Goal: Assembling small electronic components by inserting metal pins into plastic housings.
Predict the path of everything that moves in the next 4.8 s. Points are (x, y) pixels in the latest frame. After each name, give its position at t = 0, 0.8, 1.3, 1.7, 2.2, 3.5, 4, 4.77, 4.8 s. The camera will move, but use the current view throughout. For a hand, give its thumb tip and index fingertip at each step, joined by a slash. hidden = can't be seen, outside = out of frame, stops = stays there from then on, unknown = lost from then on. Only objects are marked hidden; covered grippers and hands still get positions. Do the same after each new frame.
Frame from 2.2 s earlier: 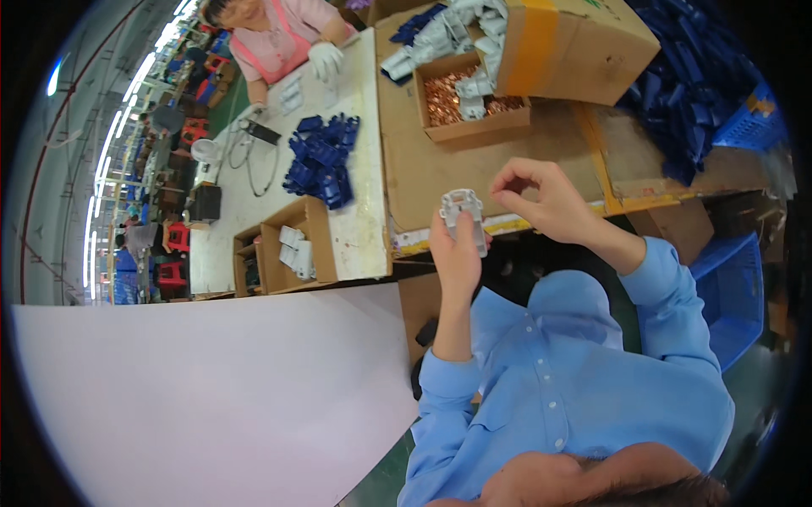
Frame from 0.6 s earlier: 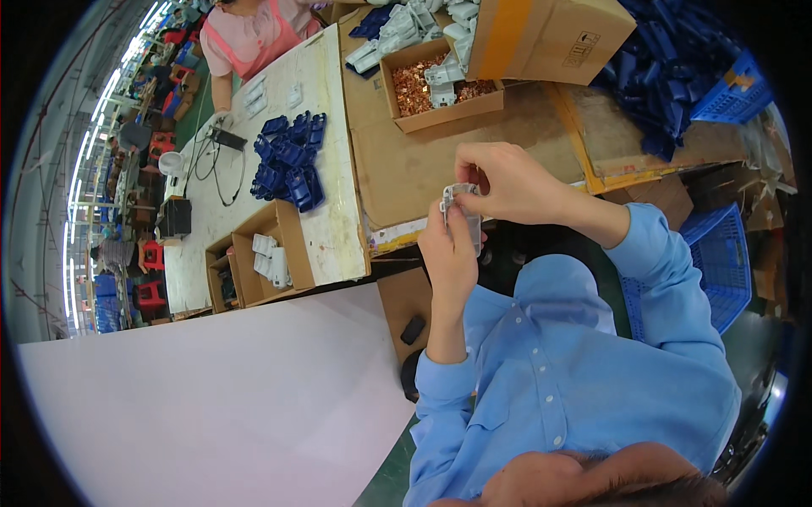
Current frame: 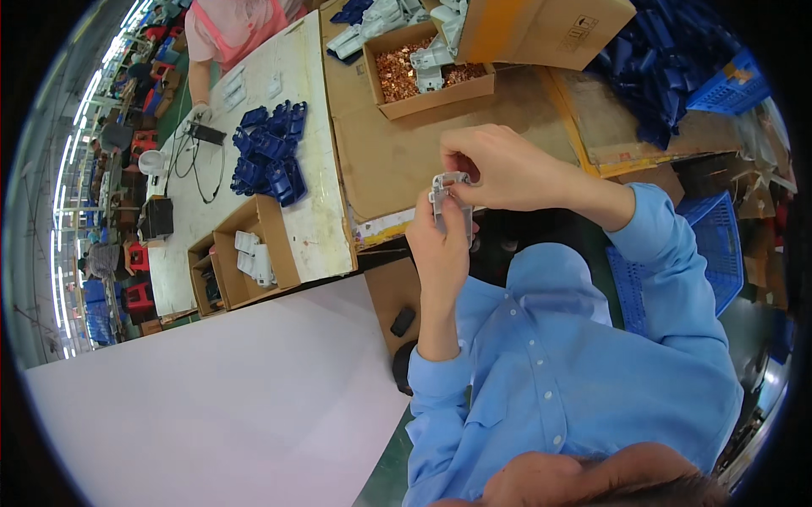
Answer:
white plastic housing: (452, 204) (394, 176) (304, 92) (294, 75) stops
white plastic housing: (431, 56) (431, 56) (441, 48) (399, 58) (407, 183) (435, 246) (408, 241) (399, 215) (395, 211)
left hand: (451, 193)/(456, 186) (392, 188)/(384, 181) (308, 93)/(306, 102) (310, 79)/(284, 75) (416, 181)/(413, 166) (453, 239)/(428, 226) (419, 233)/(401, 218) (399, 209)/(393, 196) (396, 205)/(391, 191)
right hand: (459, 185)/(468, 168) (421, 119)/(423, 108) (427, 79)/(421, 76) (408, 64)/(402, 51) (402, 63)/(389, 57) (395, 74)/(395, 66) (393, 83)/(393, 71) (385, 81)/(386, 79) (384, 86)/(384, 84)

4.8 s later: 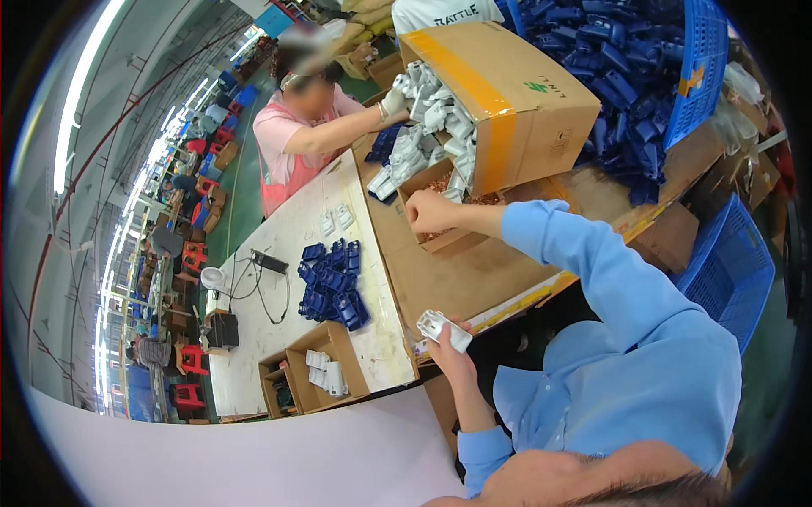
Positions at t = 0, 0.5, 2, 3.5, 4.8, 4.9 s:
white plastic housing: (443, 330) (471, 325) (487, 312) (486, 325) (495, 322) (496, 322)
left hand: (443, 324)/(437, 313) (459, 322)/(462, 305) (491, 311)/(495, 302) (484, 322)/(487, 309) (490, 321)/(492, 298) (491, 321)/(493, 298)
right hand: (417, 226)/(417, 224) (472, 292)/(475, 291) (518, 295)/(519, 287) (514, 301)/(515, 298) (502, 310)/(501, 305) (498, 311)/(497, 306)

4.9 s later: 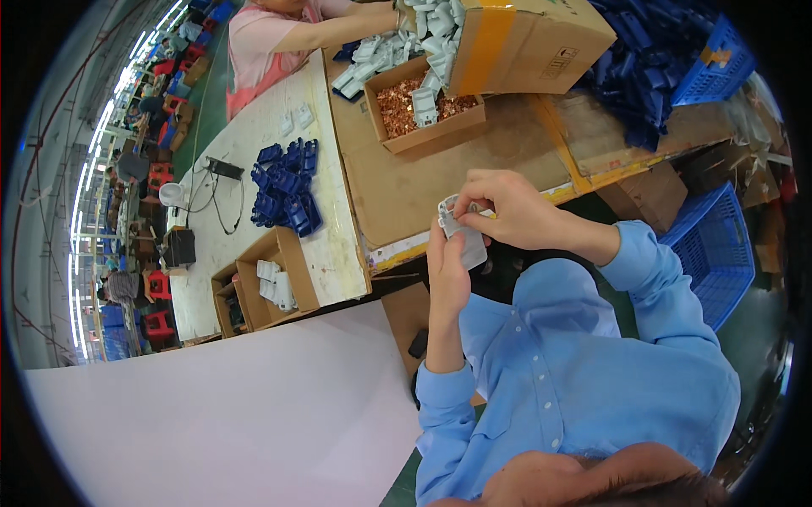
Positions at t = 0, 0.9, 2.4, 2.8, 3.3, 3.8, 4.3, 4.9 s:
white plastic housing: (463, 231) (460, 209) (473, 230) (458, 226) (458, 227) (454, 217) (396, 201) (294, 135)
left hand: (457, 230)/(462, 204) (455, 205)/(467, 207) (466, 221)/(478, 218) (457, 220)/(467, 220) (457, 221)/(466, 215) (455, 213)/(466, 209) (399, 217)/(399, 216) (299, 139)/(295, 143)
right hand: (466, 219)/(466, 213) (465, 203)/(467, 186) (472, 215)/(483, 201) (463, 214)/(471, 199) (462, 213)/(469, 198) (460, 208)/(466, 191) (407, 179)/(414, 163) (412, 125)/(404, 117)

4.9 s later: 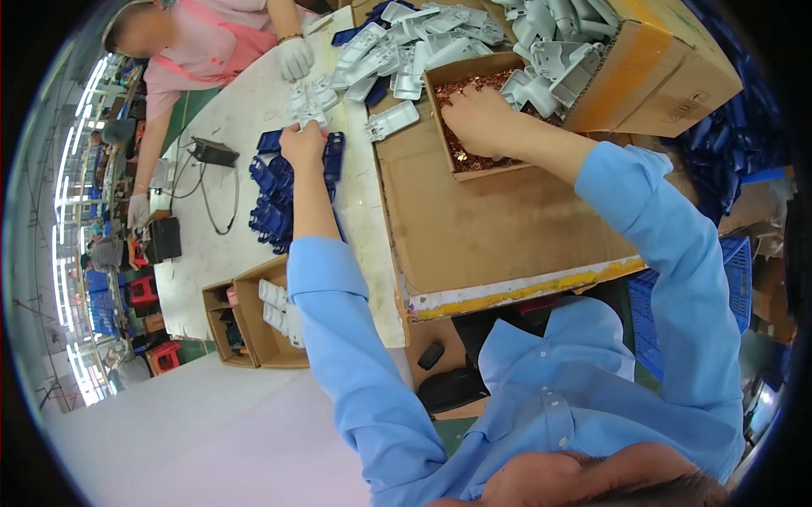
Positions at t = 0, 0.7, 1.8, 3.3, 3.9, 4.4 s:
white plastic housing: (392, 120) (397, 115) (531, 278) (564, 340) (551, 352) (564, 357)
left hand: (313, 122)/(307, 126) (393, 129)/(377, 100) (529, 281)/(504, 247) (559, 325)/(564, 305) (509, 325)/(540, 287) (528, 330)/(548, 297)
right hand: (474, 134)/(463, 120) (455, 106)/(448, 99) (510, 181)/(505, 178) (595, 323)/(596, 318) (577, 347)/(579, 342) (562, 334)/(564, 327)

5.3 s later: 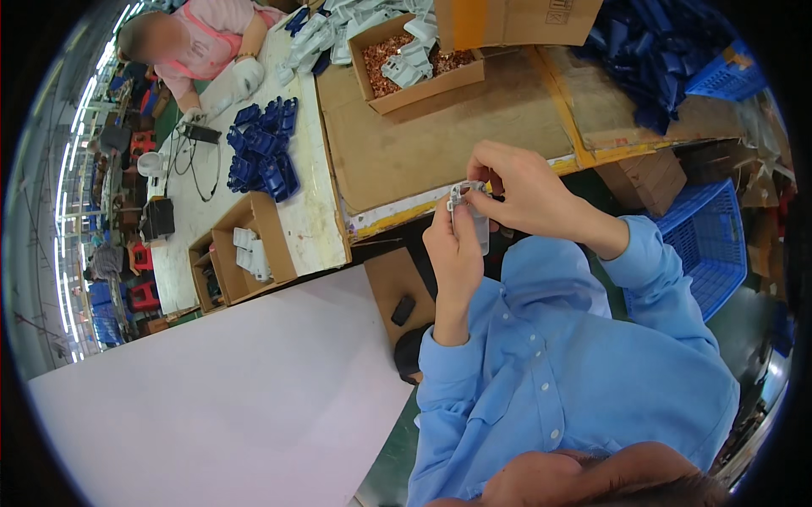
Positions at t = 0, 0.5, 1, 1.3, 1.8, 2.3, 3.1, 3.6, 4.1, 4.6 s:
white plastic housing: (472, 213) (474, 211) (467, 209) (457, 201) (299, 122) (271, 93) hidden hidden hidden hidden
white plastic housing: hidden hidden (397, 71) (397, 71) (388, 68) (389, 69) (401, 177) (494, 251) (489, 274) (490, 237)
left hand: (463, 204)/(473, 191) (470, 205)/(479, 194) (467, 209)/(473, 196) (456, 199)/(459, 187) (298, 130)/(297, 134) (272, 95)/(262, 102) (407, 179)/(402, 163) (499, 253)/(493, 244) (495, 278)/(480, 268) (494, 237)/(482, 219)
right hand: (475, 193)/(483, 178) (480, 198)/(491, 183) (475, 200)/(482, 183) (460, 190)/(467, 175) (393, 81)/(389, 61) (405, 77)/(395, 63) (365, 57)/(362, 52) (398, 69)/(391, 63) (392, 72)/(393, 69) (394, 77)/(396, 79)

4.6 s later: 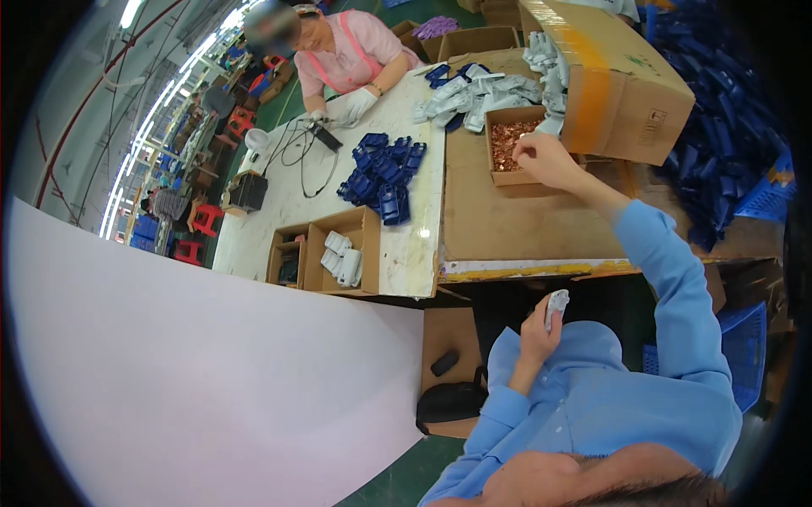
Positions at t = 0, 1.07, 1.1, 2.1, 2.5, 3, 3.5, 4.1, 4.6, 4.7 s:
white plastic housing: (556, 308) (549, 302) (548, 300) (547, 271) (547, 273) (550, 274) (553, 275) (551, 275) (544, 261) (541, 259)
left hand: (556, 311)/(551, 294) (549, 300)/(548, 287) (548, 298)/(547, 284) (543, 277)/(543, 260) (541, 271)/(546, 267) (545, 270)/(550, 268) (550, 271)/(555, 270) (549, 273)/(551, 268) (542, 261)/(547, 253) (540, 260)/(545, 252)
right hand: (520, 156)/(520, 158) (579, 286)/(578, 283) (579, 284)/(578, 281) (551, 267)/(556, 257) (552, 269)/(557, 256) (553, 265)/(559, 255) (556, 270)/(563, 263) (555, 268)/(563, 259) (550, 256)/(558, 247) (548, 255)/(554, 246)

